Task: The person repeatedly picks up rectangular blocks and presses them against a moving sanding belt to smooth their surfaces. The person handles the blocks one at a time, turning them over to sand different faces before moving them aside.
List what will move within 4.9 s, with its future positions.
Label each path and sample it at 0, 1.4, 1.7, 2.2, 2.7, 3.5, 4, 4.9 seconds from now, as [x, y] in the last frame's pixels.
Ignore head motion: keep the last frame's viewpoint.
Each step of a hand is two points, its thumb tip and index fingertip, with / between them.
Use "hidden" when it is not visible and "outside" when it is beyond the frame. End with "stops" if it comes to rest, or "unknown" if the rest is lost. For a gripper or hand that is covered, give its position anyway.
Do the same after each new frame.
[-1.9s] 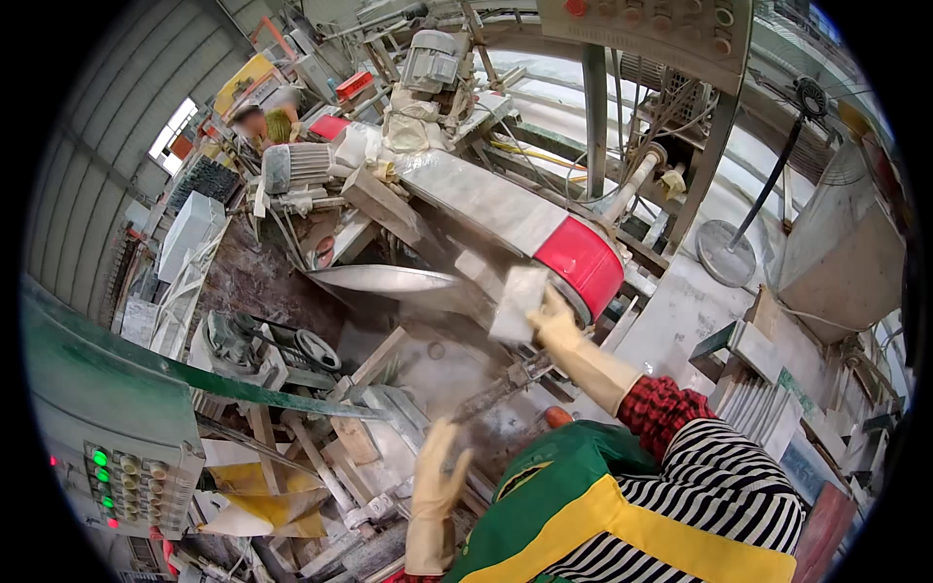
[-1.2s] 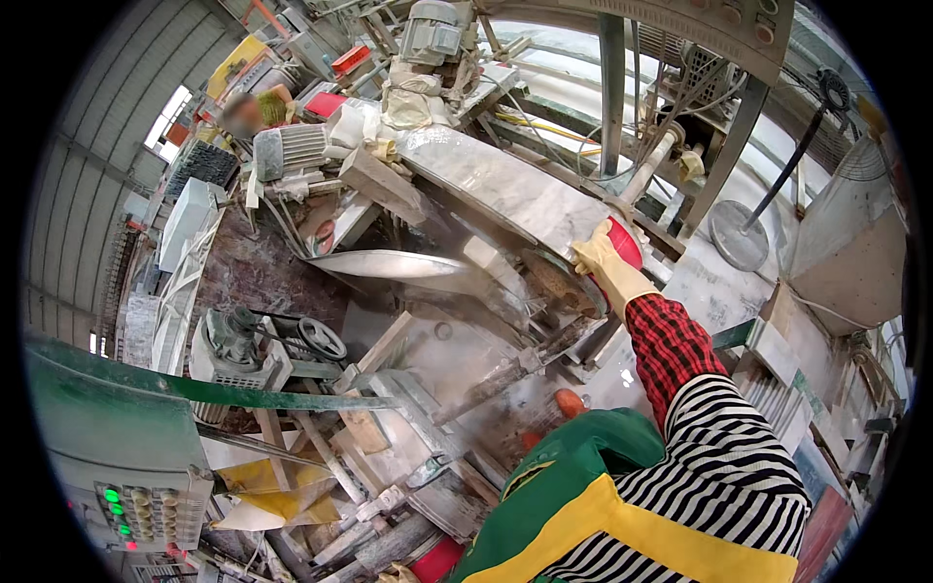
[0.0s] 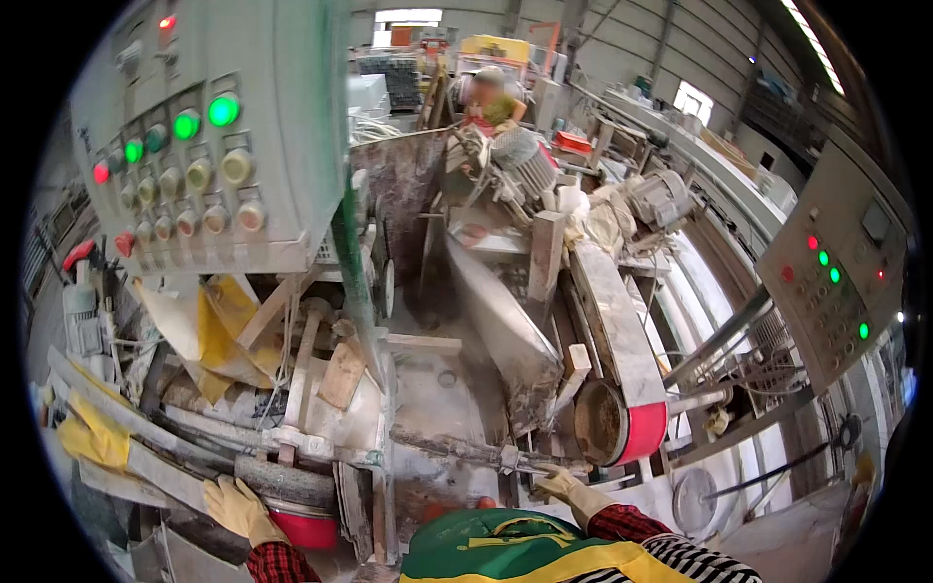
white marble block: hidden hidden hidden hidden [200, 499] [509, 414] [654, 405] [652, 390]
left hand: [234, 483]/[216, 479] [250, 485]/[242, 494] [250, 488]/[236, 490] [258, 492]/[243, 492] [253, 502]/[223, 502] [491, 451]/[486, 408] [408, 467]/[393, 448] [281, 459]/[271, 444]
right hand: [535, 482]/[531, 470] [537, 500]/[539, 487] [537, 503]/[540, 491] [540, 508]/[538, 495] [519, 507]/[518, 493] [492, 440]/[496, 413] [625, 412]/[654, 416] [596, 440]/[618, 428]

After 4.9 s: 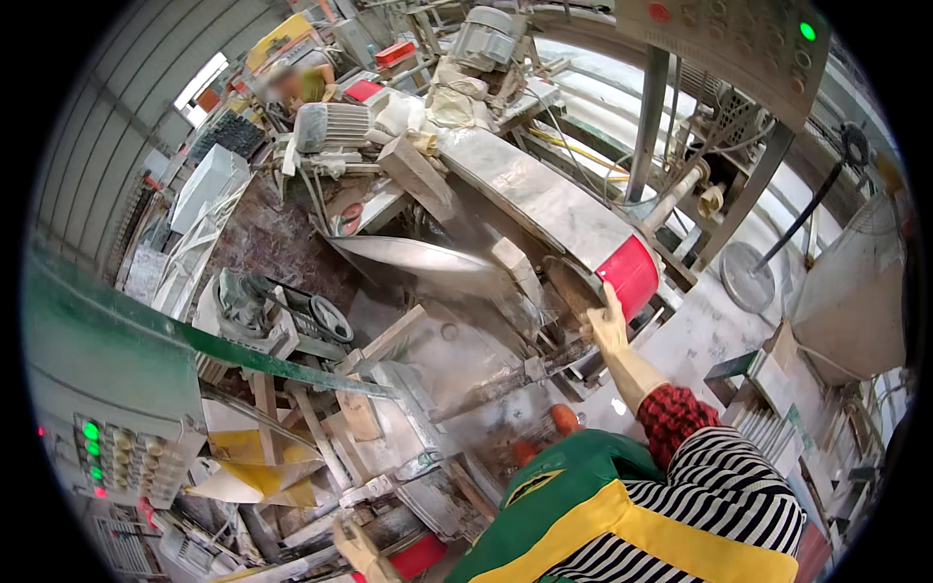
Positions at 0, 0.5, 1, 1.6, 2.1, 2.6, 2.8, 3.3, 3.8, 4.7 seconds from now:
white marble block: hidden hidden hidden hidden hidden hidden hidden [435, 416] [612, 257] [606, 240]
left hand: [352, 525]/[340, 518] [349, 552]/[344, 557] [352, 554]/[342, 558] [354, 551]/[348, 557] [357, 551]/[349, 557] [357, 569]/[336, 582] [377, 564]/[351, 562] [459, 437]/[415, 409] [474, 458]/[453, 433] [349, 511]/[333, 503]
right hand: [591, 313]/[608, 284] [606, 386]/[603, 371] [565, 410]/[555, 395] [591, 404]/[584, 389] [590, 405]/[582, 391] [577, 405]/[571, 392] [570, 408]/[563, 394] [456, 416]/[444, 396] [606, 270]/[637, 251] [589, 322]/[601, 295]

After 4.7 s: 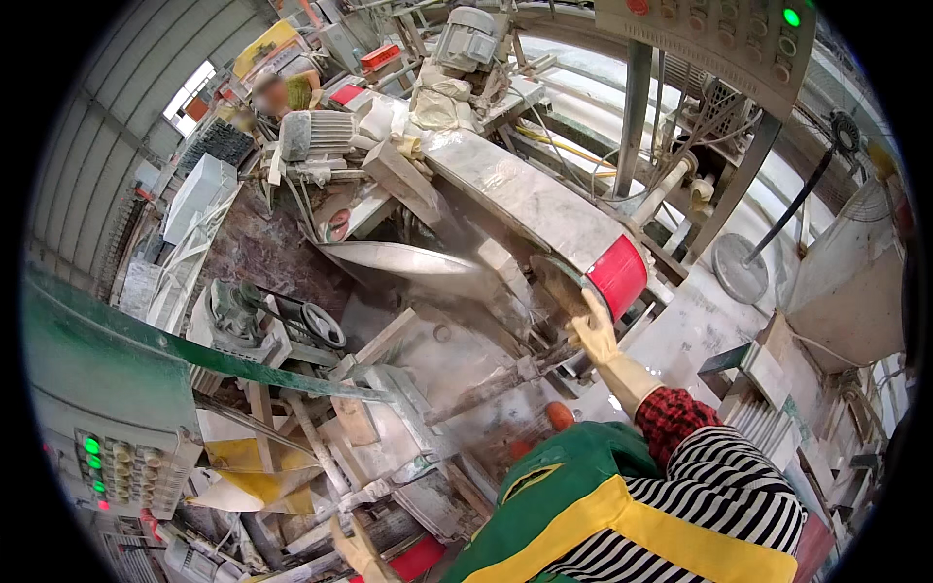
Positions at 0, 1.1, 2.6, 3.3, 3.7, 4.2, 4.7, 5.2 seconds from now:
white marble block: hidden hidden hidden outside outside [374, 535] [514, 332] [591, 245]
left hand: [349, 519]/[333, 512] [346, 560]/[350, 565] [358, 559]/[348, 564] [365, 555]/[355, 562] [359, 564]/[346, 574] [398, 535]/[369, 536] [519, 435]/[503, 396] [422, 509]/[405, 495]
right hand: [575, 321]/[585, 293] [577, 394]/[567, 379] [592, 399]/[586, 385] [592, 400]/[583, 385] [578, 390]/[572, 376] [543, 410]/[537, 397] [520, 339]/[533, 304] [588, 252]/[618, 235]

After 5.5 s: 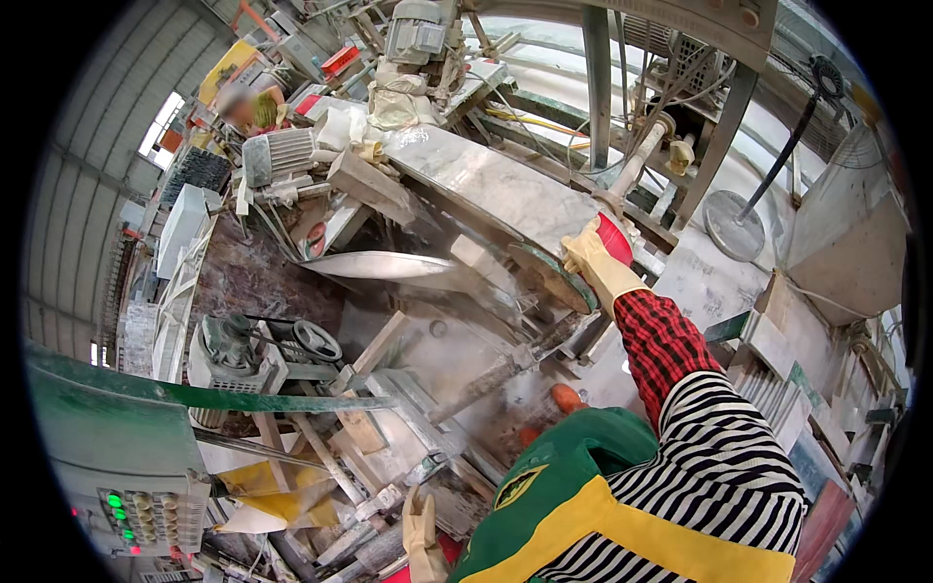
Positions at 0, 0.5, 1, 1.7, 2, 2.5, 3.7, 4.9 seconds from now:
white marble block: hidden hidden hidden hidden hidden hidden outside [521, 288]
left hand: [431, 499]/[416, 486] [350, 546]/[349, 542] [369, 563]/[364, 571] [372, 559]/[367, 564] [372, 561]/[364, 566] [374, 557]/[363, 563] [382, 570]/outside [488, 457]/[466, 428]
right hand: [563, 232]/[583, 226] [559, 351]/[555, 341] [593, 377]/[596, 365] [587, 356]/[605, 370] [578, 388]/[590, 383] [577, 359]/[589, 360] [579, 380]/[579, 372] [535, 297]/[536, 267]

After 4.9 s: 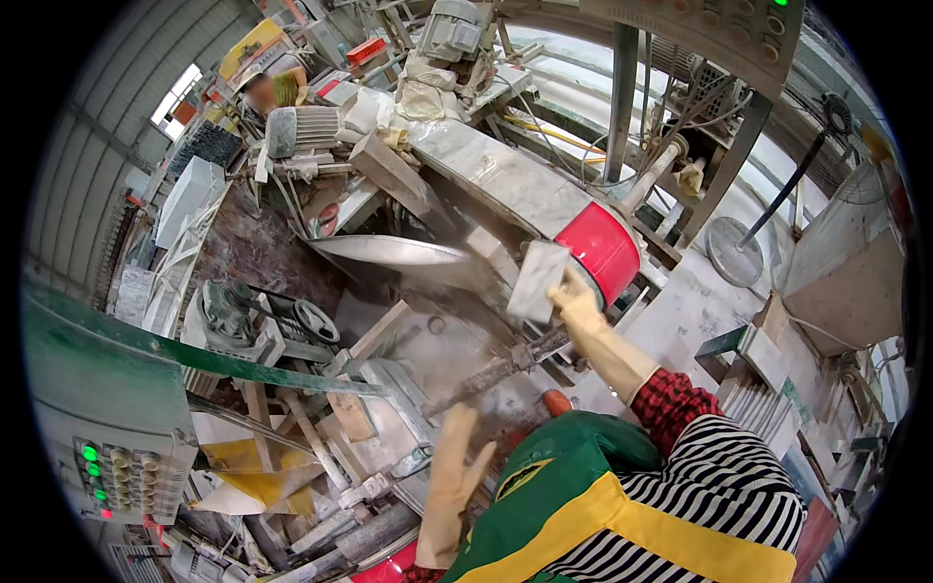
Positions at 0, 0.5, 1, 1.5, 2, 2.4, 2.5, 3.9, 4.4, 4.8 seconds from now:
white marble block: [536, 281] [588, 229] [585, 221] [582, 224] [583, 225] [582, 225] [578, 226] [560, 217] hidden hidden
white marble block: hidden hidden hidden hidden hidden hidden hidden [398, 446] [457, 400] [455, 397]
left hand: [490, 445]/[472, 412] [401, 515]/[385, 504] [393, 492]/[383, 482] [374, 557]/[346, 549] [389, 562]/[347, 554] [386, 558]/[346, 551] [387, 559]/[348, 554] [430, 474]/[391, 460] [446, 404]/[458, 398] [441, 402]/[454, 393]
right hand: [550, 291]/[552, 263] [583, 244]/[605, 224] [557, 293]/[561, 281] [565, 300]/[563, 277] [594, 222]/[612, 207] [596, 222]/[612, 206] [593, 221]/[607, 207] [430, 444]/[419, 428] [468, 411]/[452, 369] [475, 402]/[470, 378]

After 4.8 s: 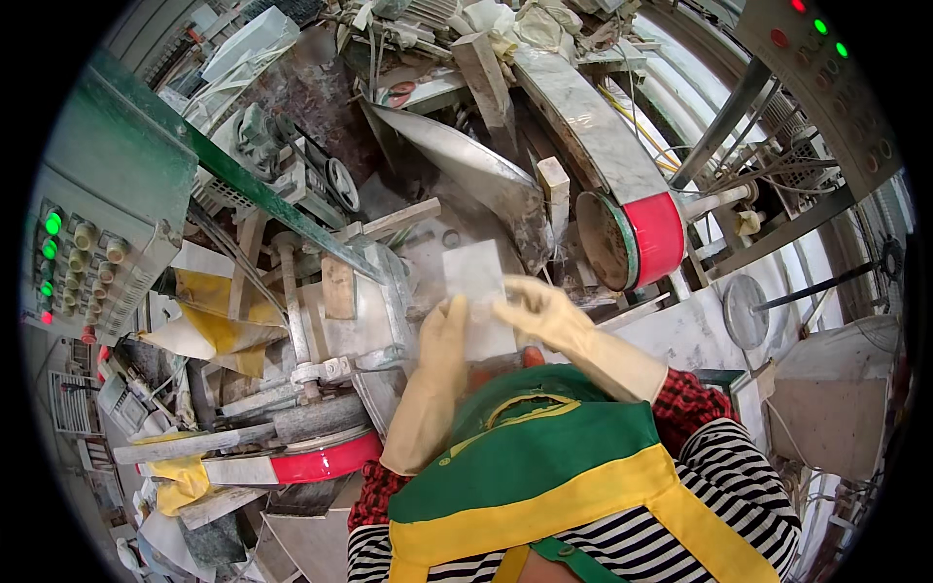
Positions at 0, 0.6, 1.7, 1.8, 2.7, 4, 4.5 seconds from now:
white marble block: [478, 299] [501, 319] [647, 207] [648, 204] [647, 195] hidden hidden
white marble block: hidden hidden hidden hidden [237, 472] [506, 277] [643, 226]
left hand: [463, 298]/[474, 297] [470, 277]/[470, 289] [406, 353]/[408, 346] [404, 357]/[405, 350] [273, 449]/[257, 462] [525, 316]/[532, 275] [398, 374]/[391, 354]
right hand: [499, 311]/[497, 287] [526, 338]/[508, 305] [639, 214]/[658, 208] [639, 214]/[658, 210] [613, 327]/[617, 308] [510, 296]/[510, 262] [646, 243]/[665, 227]

